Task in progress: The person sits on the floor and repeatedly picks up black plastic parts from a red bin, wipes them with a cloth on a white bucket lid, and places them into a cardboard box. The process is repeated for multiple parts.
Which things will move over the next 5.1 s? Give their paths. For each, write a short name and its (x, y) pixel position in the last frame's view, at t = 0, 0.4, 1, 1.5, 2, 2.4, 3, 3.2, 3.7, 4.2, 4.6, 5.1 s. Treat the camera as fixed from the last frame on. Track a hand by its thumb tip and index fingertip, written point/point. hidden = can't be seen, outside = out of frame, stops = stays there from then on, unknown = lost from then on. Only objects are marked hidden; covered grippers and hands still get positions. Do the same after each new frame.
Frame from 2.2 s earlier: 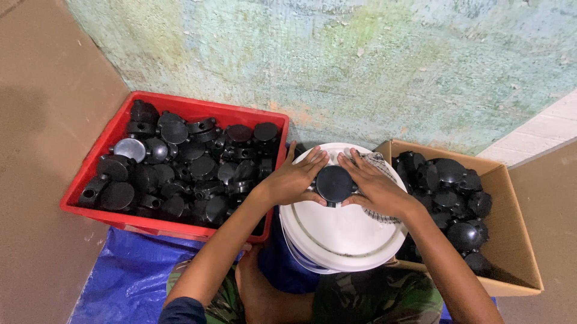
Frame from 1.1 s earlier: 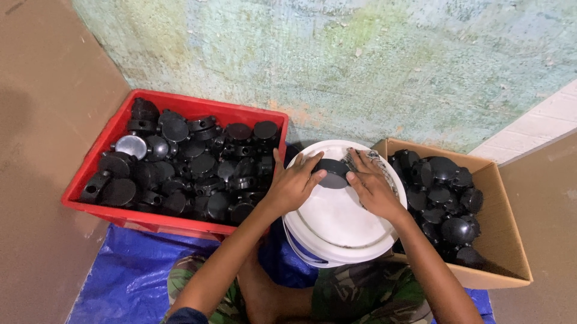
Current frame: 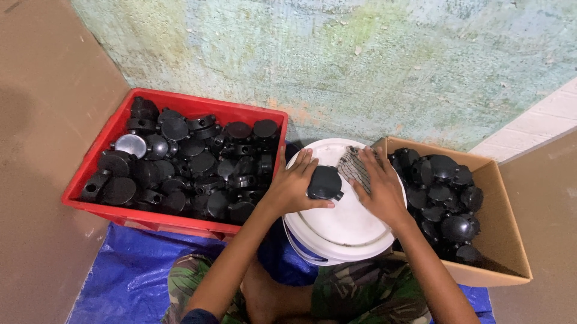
round black plastic part: (325, 183) (336, 180) (336, 182) (336, 183) (337, 181) (327, 199) (355, 192) (410, 191) (497, 210) (472, 204) (468, 201) (468, 201)
left hand: (335, 208)/(317, 160) (352, 199)/(333, 155) (343, 199)/(331, 153) (349, 203)/(332, 154) (345, 205)/(329, 160) (326, 234)/(320, 170) (352, 221)/(357, 163) (410, 220)/(420, 157) (490, 233)/(505, 187) (469, 215)/(485, 182) (468, 215)/(482, 175) (404, 198)/(431, 143)
right hand: (352, 181)/(358, 155) (343, 180)/(346, 175) (340, 192)/(332, 180) (345, 180)/(339, 167) (355, 173)/(346, 161) (358, 182)/(351, 164) (362, 215)/(370, 172) (420, 215)/(435, 167) (507, 232)/(532, 199) (477, 216)/(494, 200) (482, 215)/(499, 200) (422, 193)/(445, 154)

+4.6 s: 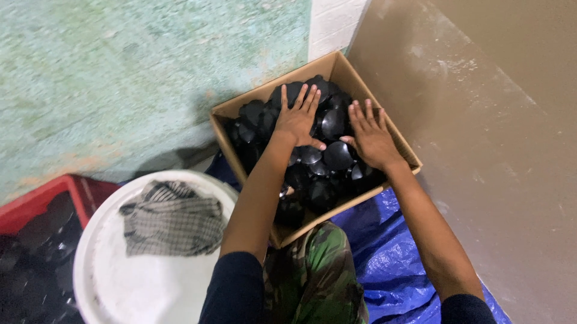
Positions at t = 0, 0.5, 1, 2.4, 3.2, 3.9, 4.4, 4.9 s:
round black plastic part: hidden hidden hidden (63, 301) (59, 301) (85, 275) (116, 272) hidden
grey checkered cloth: (172, 221) (172, 221) (172, 221) (172, 221) (172, 221) (172, 221) (152, 219) (137, 246)
left hand: (328, 147)/(319, 91) (210, 231)/(182, 150) outside (67, 321)/(61, 293) outside/(53, 294) (110, 312)/(59, 256) (148, 306)/(95, 239) (152, 292)/(104, 236)
right hand: (341, 137)/(350, 107) (224, 214)/(201, 159) outside (85, 309)/(91, 261) outside/(69, 269) (115, 302)/(74, 245) (128, 251)/(111, 235) (113, 309)/(94, 296)

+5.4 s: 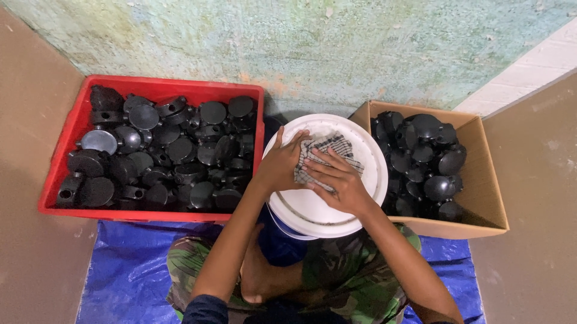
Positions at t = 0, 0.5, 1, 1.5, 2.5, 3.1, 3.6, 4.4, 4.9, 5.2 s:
grey checkered cloth: (327, 157) (326, 153) (326, 153) (330, 148) (330, 144) (334, 140) (342, 141) stops
left hand: (316, 192)/(308, 138) (319, 191)/(309, 137) (319, 191)/(307, 141) (320, 193)/(309, 142) (322, 190)/(309, 140) (321, 197)/(309, 133) (311, 186)/(300, 136) (307, 175)/(305, 141) (312, 163)/(303, 145) (311, 168)/(306, 153)
right hand: (308, 185)/(303, 171) (311, 176)/(306, 162) (313, 175)/(309, 160) (320, 165)/(318, 147) (325, 160)/(324, 146) (341, 150)/(332, 133) (318, 179)/(318, 141) (317, 179)/(315, 144) (331, 160)/(328, 155) (330, 163)/(329, 178)

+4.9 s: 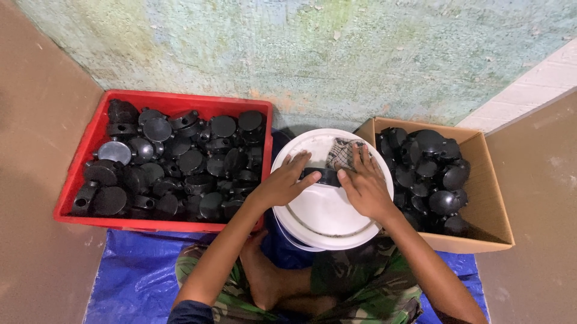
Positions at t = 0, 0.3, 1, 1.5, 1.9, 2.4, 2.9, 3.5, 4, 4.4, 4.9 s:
round black plastic part: (322, 177) (323, 181) (319, 181) (317, 186) (315, 187) (316, 185) (315, 189) (315, 187) stops
grey checkered cloth: (346, 156) (346, 156) (350, 154) (334, 160) (331, 158) (335, 158) (335, 162) (338, 166) (341, 164) stops
left hand: (322, 175)/(311, 158) (320, 180)/(315, 166) (327, 213)/(316, 159) (331, 208)/(320, 156) (327, 209)/(320, 158) (328, 208)/(313, 154) (330, 207)/(312, 156) (323, 207)/(314, 154) (328, 207)/(314, 154) stops
right hand: (339, 172)/(335, 168) (337, 176)/(336, 190) (339, 180)/(335, 157) (327, 185)/(320, 174) (322, 187)/(316, 173) (327, 181)/(321, 168) (323, 190)/(323, 179) (322, 194)/(311, 186) (326, 184)/(317, 169) (325, 185)/(317, 170) (329, 179)/(321, 166)

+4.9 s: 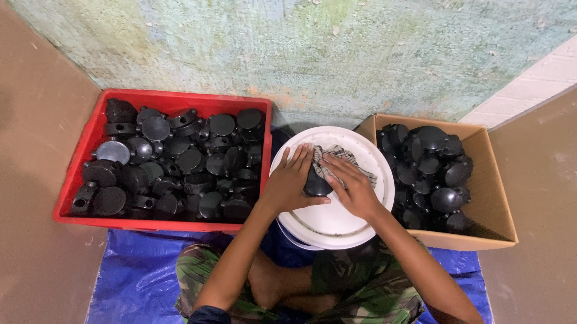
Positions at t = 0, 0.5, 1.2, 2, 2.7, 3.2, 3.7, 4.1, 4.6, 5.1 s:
right hand: (328, 178)/(320, 164) (324, 187)/(317, 171) (324, 184)/(318, 169) (325, 185)/(317, 170) (317, 198)/(308, 187) (320, 190)/(314, 177) (326, 179)/(319, 167) (323, 185)/(316, 171) (328, 175)/(321, 163) (335, 170)/(330, 156)

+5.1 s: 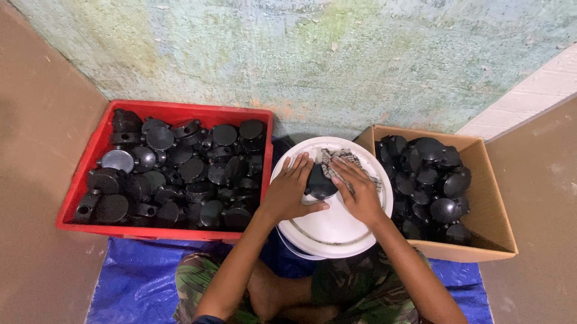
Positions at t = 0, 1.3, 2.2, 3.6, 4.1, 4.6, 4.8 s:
round black plastic part: (320, 183) (317, 192) (315, 189) (373, 189) (459, 198) (416, 210) (418, 209)
left hand: (327, 211)/(312, 163) (329, 225)/(315, 165) (328, 216)/(311, 163) (363, 222)/(368, 155) (448, 226)/(457, 170) (401, 229)/(412, 187) (407, 228)/(418, 183)
right hand: (335, 179)/(329, 166) (329, 185)/(323, 172) (328, 188)/(322, 174) (378, 213)/(388, 163) (457, 218)/(483, 183) (413, 225)/(432, 197) (415, 229)/(435, 200)

